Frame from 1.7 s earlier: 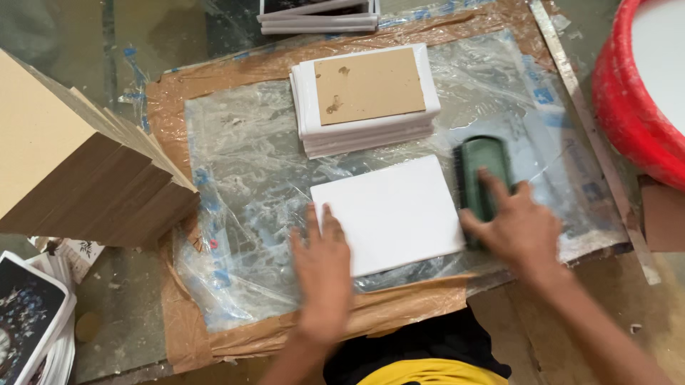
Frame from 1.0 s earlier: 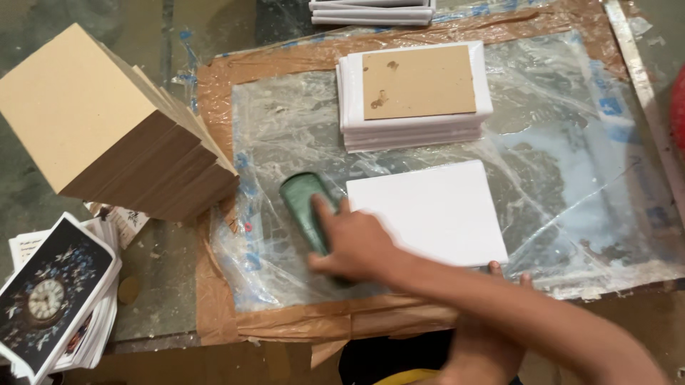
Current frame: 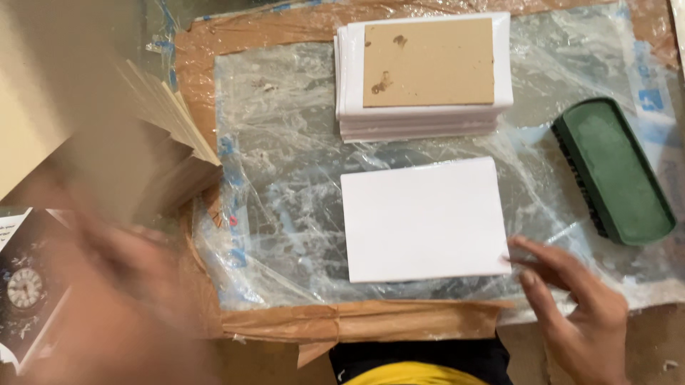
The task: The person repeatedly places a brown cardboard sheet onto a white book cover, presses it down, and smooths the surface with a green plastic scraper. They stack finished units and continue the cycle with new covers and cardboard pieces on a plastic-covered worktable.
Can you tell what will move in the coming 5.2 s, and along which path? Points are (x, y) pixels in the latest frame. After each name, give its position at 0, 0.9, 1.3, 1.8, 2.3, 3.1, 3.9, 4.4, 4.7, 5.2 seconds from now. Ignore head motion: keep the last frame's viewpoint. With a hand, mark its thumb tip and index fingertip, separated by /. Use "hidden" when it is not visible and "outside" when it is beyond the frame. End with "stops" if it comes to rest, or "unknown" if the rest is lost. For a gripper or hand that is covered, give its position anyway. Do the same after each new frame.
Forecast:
green plastic brush: (614, 171) (614, 171) (614, 171) (614, 171) (614, 171) (614, 171) (614, 171) (614, 171) (614, 171) (597, 147)
brown cardboard sheet with a long streak: (86, 118) (424, 219) (426, 220) (427, 223) (431, 224) (429, 220) (427, 223) (410, 201) (423, 58) (407, 43)
white paper cover sheet: (425, 221) (425, 221) (425, 221) (425, 221) (425, 221) (430, 219) (426, 221) (409, 202) (427, 58) (407, 47)
left hand: (275, 248)/(257, 213) (388, 282)/(400, 254) (389, 282)/(403, 254) (386, 283)/(403, 259) (375, 212)/(346, 179) (375, 205)/(347, 179) (370, 226)/(361, 204) (365, 226)/(336, 175) (380, 79)/(369, 34) (351, 136)/(312, 70)
right hand: (525, 273)/(526, 238) (490, 255)/(485, 227) (489, 253)/(486, 225) (491, 261)/(481, 231) (414, 252)/(413, 220) (412, 247)/(412, 217) (414, 248)/(420, 216) (516, 266)/(521, 234) (605, 285)/(620, 253) (608, 199)/(643, 160)

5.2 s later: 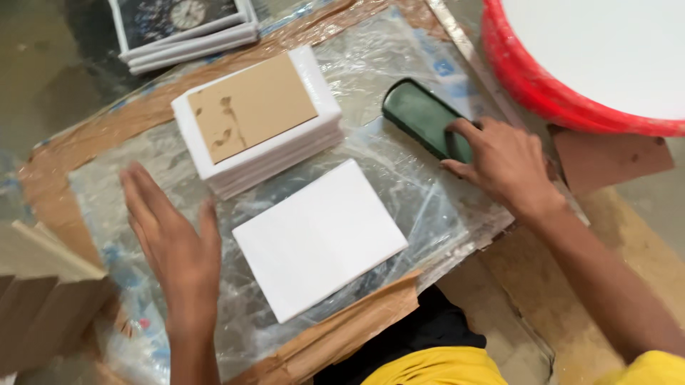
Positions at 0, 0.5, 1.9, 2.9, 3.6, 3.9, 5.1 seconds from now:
green plastic brush: (433, 125) (482, 156) (420, 105) stops
long metal ruler: (503, 102) (503, 102) (514, 98) (519, 86) (517, 77) (520, 78) (508, 90)
left hand: (218, 209)/(149, 171) (286, 297)/(256, 243) (290, 288)/(258, 236) (290, 288)/(260, 235) (288, 289)/(260, 237) (288, 287)/(260, 236) (293, 280)/(265, 228)
right hand: (447, 166)/(454, 128) (446, 193)/(480, 148) (537, 190)/(528, 205) (563, 174)/(552, 192) (566, 173)/(559, 195) (568, 172)/(566, 197) (427, 130)/(431, 108)

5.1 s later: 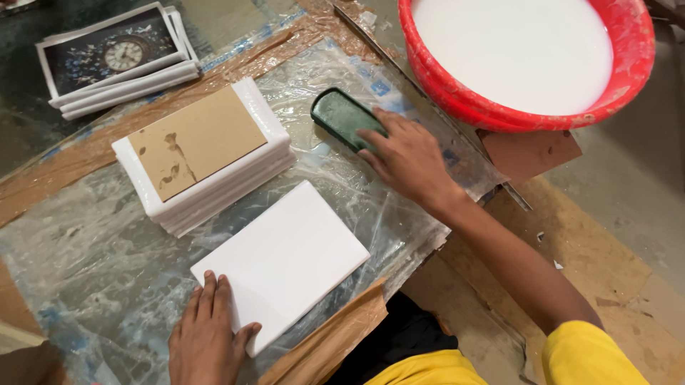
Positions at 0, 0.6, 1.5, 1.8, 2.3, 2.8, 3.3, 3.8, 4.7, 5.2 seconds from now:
green plastic brush: (356, 128) (365, 122) (365, 122) (365, 122) (371, 123) (354, 128) (376, 172) (380, 195) (351, 156) (366, 153)
long metal ruler: (431, 107) (435, 90) (413, 96) (422, 95) stops
left hand: (259, 324)/(220, 273) (259, 323)/(221, 275) (257, 323)/(219, 273) (260, 317)/(220, 268) (261, 321)/(221, 270) (263, 327)/(221, 276) (265, 321)/(215, 275) (284, 330)/(252, 285) outside/(293, 341) (112, 161)/(95, 159)
right hand: (369, 150)/(370, 130) (533, 181)/(525, 166) (508, 196)/(504, 173) (407, 154)/(400, 111) (391, 165)/(383, 130) (361, 172)/(363, 138) (370, 220)/(368, 164) (369, 235)/(363, 184) (354, 214)/(356, 153) (271, 84)/(266, 62)

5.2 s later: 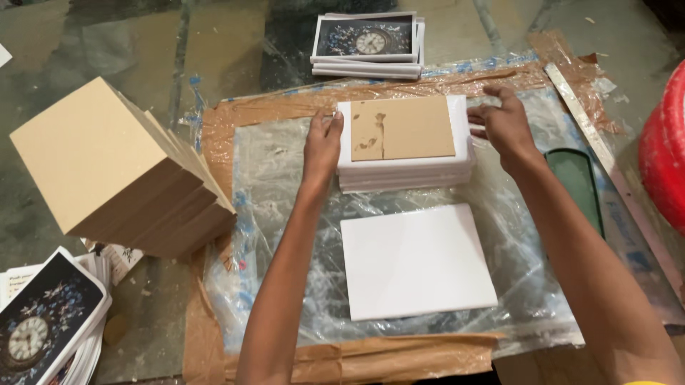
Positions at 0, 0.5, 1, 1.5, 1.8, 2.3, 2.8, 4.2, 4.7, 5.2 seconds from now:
white paper cover sheet: (404, 132) (402, 131) (398, 132) (395, 145) stops
brown cardboard sheet with smudges: (88, 155) (88, 155) (88, 155) (88, 155) (80, 148) (81, 160) (400, 266) (413, 274) (410, 278) (407, 277)
left hand: (339, 116)/(323, 109) (339, 117)/(328, 109) (351, 118)/(333, 111) (233, 136)/(166, 106) (156, 150)/(98, 202) (154, 154)/(92, 161) (323, 298)/(346, 272) (367, 334)/(389, 293) (363, 273)/(336, 236) (362, 271)/(334, 242)
right hand: (484, 109)/(487, 89) (474, 108)/(481, 87) (468, 112)/(474, 90) (510, 150)/(520, 111) (495, 228)/(502, 186) (456, 289)/(455, 241) (503, 288)/(484, 258) (472, 292)/(463, 266) (392, 316)/(385, 264) (387, 314)/(382, 266)

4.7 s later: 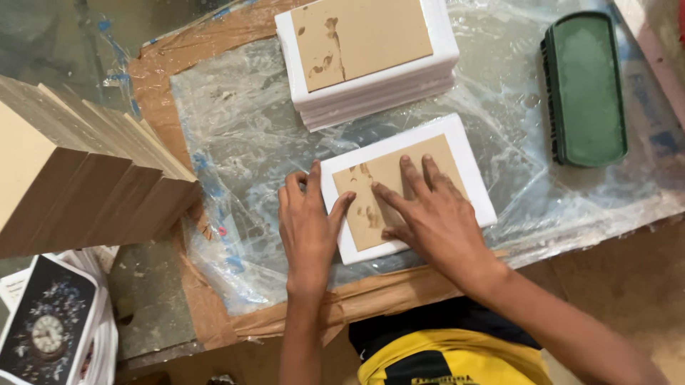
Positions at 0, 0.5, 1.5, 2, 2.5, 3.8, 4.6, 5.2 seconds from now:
green plastic brush: (585, 90) (585, 90) (585, 90) (585, 90) (585, 90) (585, 90) (585, 90) (580, 65)
brown cardboard sheet with smudges: (401, 192) (399, 192) (402, 191) (395, 189) (391, 189) (403, 202) outside outside
white paper cover sheet: (406, 189) (406, 189) (408, 187) (401, 187) (399, 188) (406, 200) outside (364, 1)
left hand: (350, 195)/(315, 160) (351, 193)/(315, 167) (348, 192)/(320, 183) (362, 243)/(330, 215) (355, 250)/(337, 231) (364, 239)/(344, 207) (324, 40)/(301, 10) (341, 135)/(315, 80)
right hand: (387, 233)/(373, 182) (383, 232)/(372, 184) (389, 230)/(377, 180) (385, 229)/(375, 184) (382, 230)/(373, 184) (474, 222)/(478, 195) (413, 2)/outside (517, 43)/outside

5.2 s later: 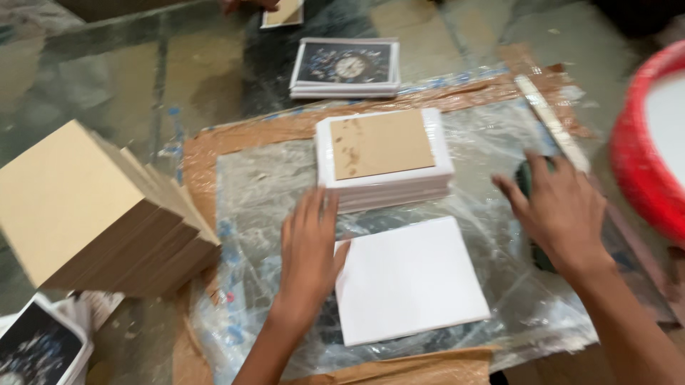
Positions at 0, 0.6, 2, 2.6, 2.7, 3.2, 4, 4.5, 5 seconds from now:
green plastic brush: (544, 209) outside (506, 206) (535, 194) (533, 202) (563, 197) (386, 267) (493, 252) (310, 303)
left hand: (345, 241)/(327, 193) (339, 321)/(324, 265) (346, 319)/(333, 256) (346, 319)/(333, 257) (347, 319)/(334, 256) (346, 321)/(332, 259) (341, 328)/(332, 266) (502, 326)/(489, 306) (505, 379)/(480, 331)
right hand: (490, 182)/(525, 149) outside (496, 245)/(501, 204) (525, 238)/(532, 203) (530, 239)/(537, 205) (557, 232)/(570, 199) (379, 303)/(382, 248) (464, 282)/(503, 219) (313, 341)/(324, 259)

